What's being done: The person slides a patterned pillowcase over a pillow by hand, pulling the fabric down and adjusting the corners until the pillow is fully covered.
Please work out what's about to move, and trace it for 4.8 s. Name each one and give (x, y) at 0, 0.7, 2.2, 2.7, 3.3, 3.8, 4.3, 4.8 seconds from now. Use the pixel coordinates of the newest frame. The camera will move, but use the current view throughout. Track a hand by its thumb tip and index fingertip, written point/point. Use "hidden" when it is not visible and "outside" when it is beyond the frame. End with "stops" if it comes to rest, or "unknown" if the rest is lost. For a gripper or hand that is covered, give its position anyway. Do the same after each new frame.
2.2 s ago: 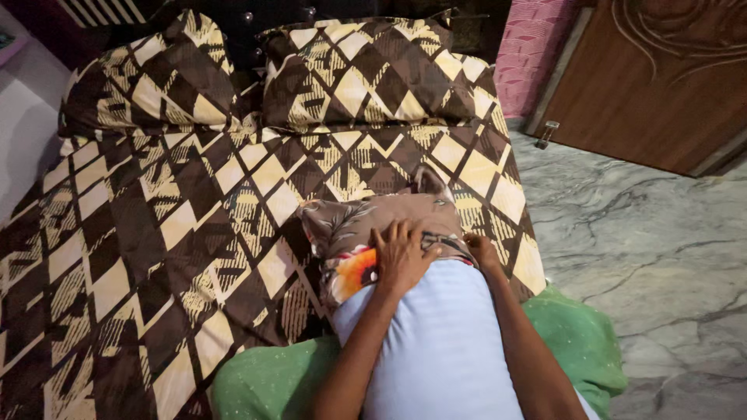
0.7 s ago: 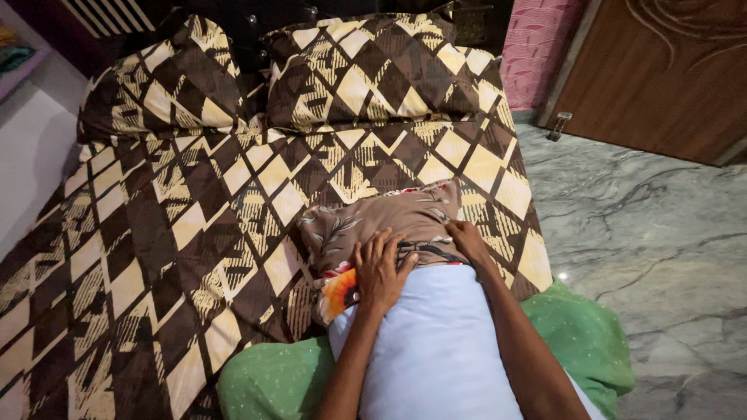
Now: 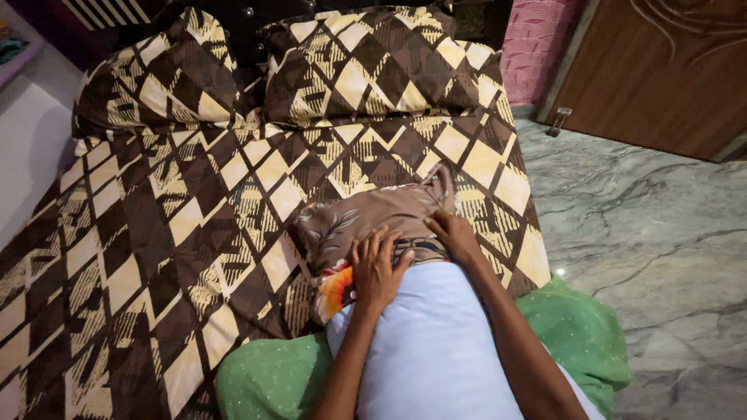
pale blue striped pillow: (427, 338) (425, 341) (411, 339) (424, 338) stops
left hand: (412, 253)/(397, 232) (404, 251)/(385, 229) (332, 253)/(329, 248) (336, 255)/(337, 261) (310, 273)/(317, 269) (333, 268)/(340, 259) (322, 277)/(328, 263) (319, 263)/(318, 260)
right hand: (427, 222)/(433, 224) (404, 225)/(410, 228) (393, 234)/(391, 228) (376, 242)/(375, 233) (354, 253)/(355, 243) (363, 254)/(372, 250) (397, 225)/(395, 220) (397, 226)/(393, 223)

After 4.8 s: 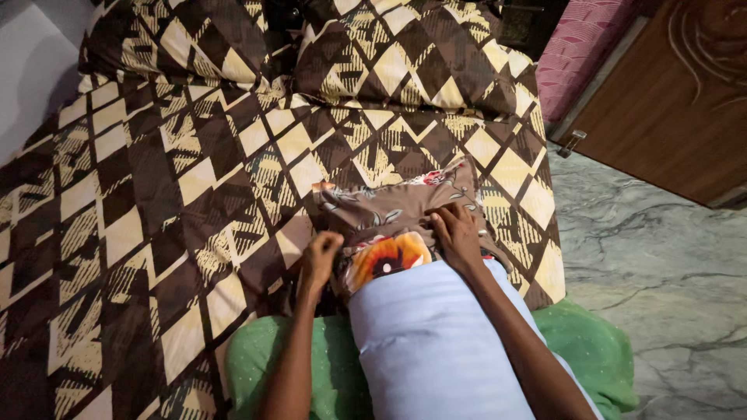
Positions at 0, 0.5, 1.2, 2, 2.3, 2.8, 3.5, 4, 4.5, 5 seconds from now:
left hand: (338, 241)/(337, 238) (338, 239)/(323, 227) (369, 248)/(368, 234) (418, 208)/(410, 200) (474, 225)/(463, 214) (466, 226)/(453, 220) stops
right hand: (435, 216)/(428, 213) (435, 216)/(430, 213) (465, 220)/(464, 213) (478, 219)/(481, 213) (486, 219)/(482, 226) (481, 234)/(486, 237) (481, 218)/(481, 220) (479, 217)/(487, 203) (475, 218)/(473, 219) (485, 223)/(489, 210)

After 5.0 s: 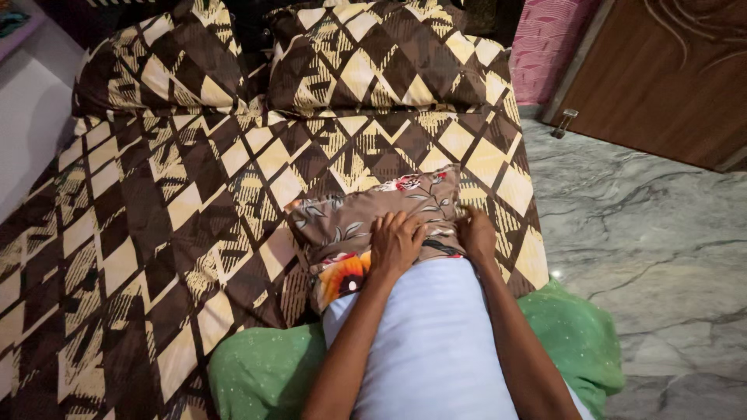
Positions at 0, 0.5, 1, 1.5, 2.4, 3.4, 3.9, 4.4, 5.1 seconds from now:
brown floral pillowcase: (378, 231) (378, 232) (381, 227) (372, 225) (378, 234) (392, 203) (362, 218) (357, 239) (396, 225)
pale blue striped pillow: (425, 336) (426, 338) (417, 335) (405, 329) (415, 332) (442, 321) (475, 319) (461, 333) (463, 316)
left hand: (426, 227)/(418, 223) (427, 229)/(419, 227) (381, 243)/(364, 226) (357, 246)/(344, 232) (338, 245)/(332, 250) (325, 235)/(346, 223) (471, 286)/(467, 252) (446, 337)/(450, 304) (348, 252)/(327, 236)
right hand: (458, 221)/(462, 208) (451, 215)/(451, 212) (419, 224)/(419, 219) (399, 219)/(395, 208) (420, 211)/(422, 206) (524, 337)/(514, 309) (508, 351)/(499, 322) (478, 328)/(460, 305) (466, 251)/(471, 237)

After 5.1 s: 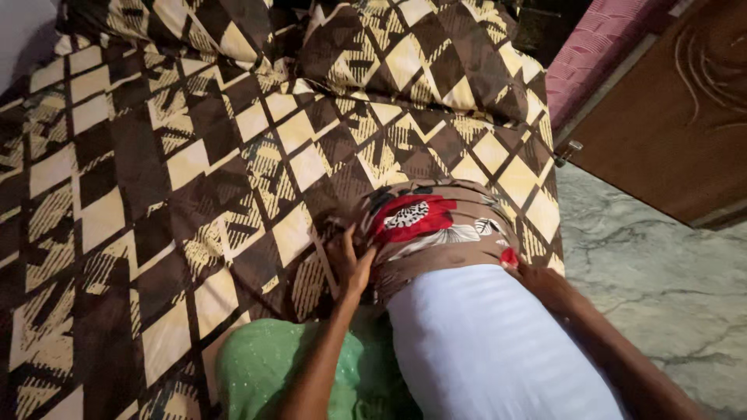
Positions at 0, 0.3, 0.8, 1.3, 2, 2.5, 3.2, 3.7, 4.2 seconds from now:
brown floral pillowcase: (430, 233) (423, 242) (427, 242) (427, 247) (421, 245) (424, 246) (430, 248) (431, 249) (434, 252)
pale blue striped pillow: (488, 338) (482, 341) (473, 329) (479, 339) (481, 348) (484, 351) (488, 354) (493, 354) (498, 361)
left hand: (371, 251)/(350, 230) (376, 227)/(366, 217) (382, 236)/(377, 232) (384, 259)/(385, 246) (451, 223)/(450, 211) (456, 233)/(449, 234) (464, 227)/(454, 228) (462, 227)/(451, 227) (455, 235)/(445, 214)
right hand: (503, 274)/(506, 261) (457, 222)/(456, 213) (401, 229)/(405, 221) (446, 201)/(443, 192) (455, 225)/(456, 221) (482, 215)/(485, 217) (486, 222)/(483, 230) (469, 226)/(474, 216) (477, 230)/(477, 204)

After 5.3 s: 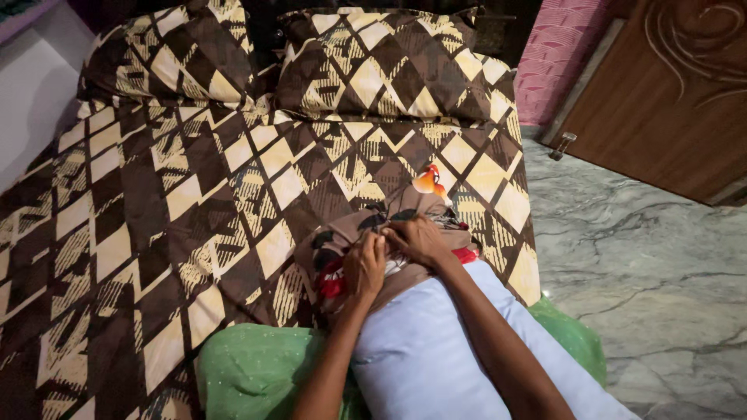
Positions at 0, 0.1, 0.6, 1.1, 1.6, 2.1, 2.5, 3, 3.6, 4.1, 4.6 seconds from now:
brown floral pillowcase: (388, 247) (387, 248) (384, 251) (393, 240) (395, 238) (406, 241) (401, 240) (403, 239) (399, 241) (389, 243) (386, 243)
pale blue striped pillow: (449, 342) (448, 342) (437, 338) (439, 333) (439, 330) (453, 334) (449, 331) (453, 332) (449, 335) (438, 336) (443, 343)
left hand: (381, 237)/(377, 242) (382, 236)/(377, 238) (337, 256)/(337, 250) (321, 240)/(312, 240) (348, 249)/(346, 250) (334, 248)/(342, 251) (332, 240)/(340, 241) (339, 241)/(346, 236) (338, 242)/(332, 242) (324, 243)/(300, 236) (357, 267)/(353, 270)
right hand: (387, 233)/(391, 230) (387, 234)/(392, 231) (383, 246)/(391, 237) (438, 202)/(443, 213) (397, 225)/(390, 210) (348, 264)/(347, 254) (347, 278)/(330, 268) (336, 279)/(334, 269) (347, 257)/(350, 249) (377, 235)/(370, 225) (402, 226)/(406, 228)

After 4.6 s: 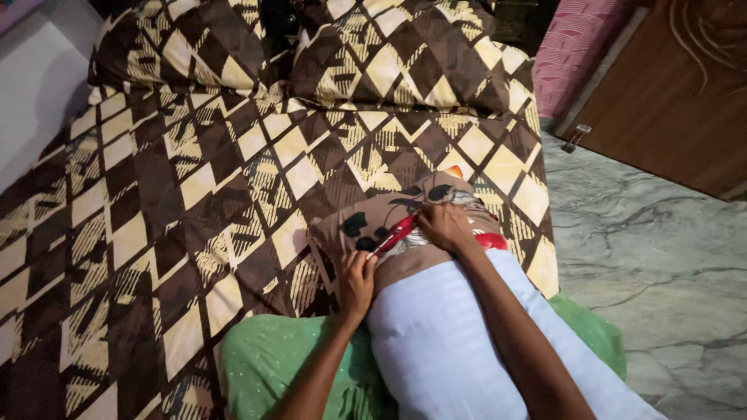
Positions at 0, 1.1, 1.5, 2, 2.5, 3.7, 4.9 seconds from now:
left hand: (374, 255)/(370, 258) (430, 220)/(423, 224) (428, 224)/(419, 227) (429, 227)/(422, 230) (427, 230)/(417, 227) (465, 252)/(448, 246) (458, 253)/(441, 259)
right hand: (419, 214)/(423, 216) (475, 193)/(467, 200) (458, 199)/(460, 202) (480, 199)/(477, 205) (485, 204)/(481, 201) (476, 223)/(482, 222) (477, 218)/(478, 233)

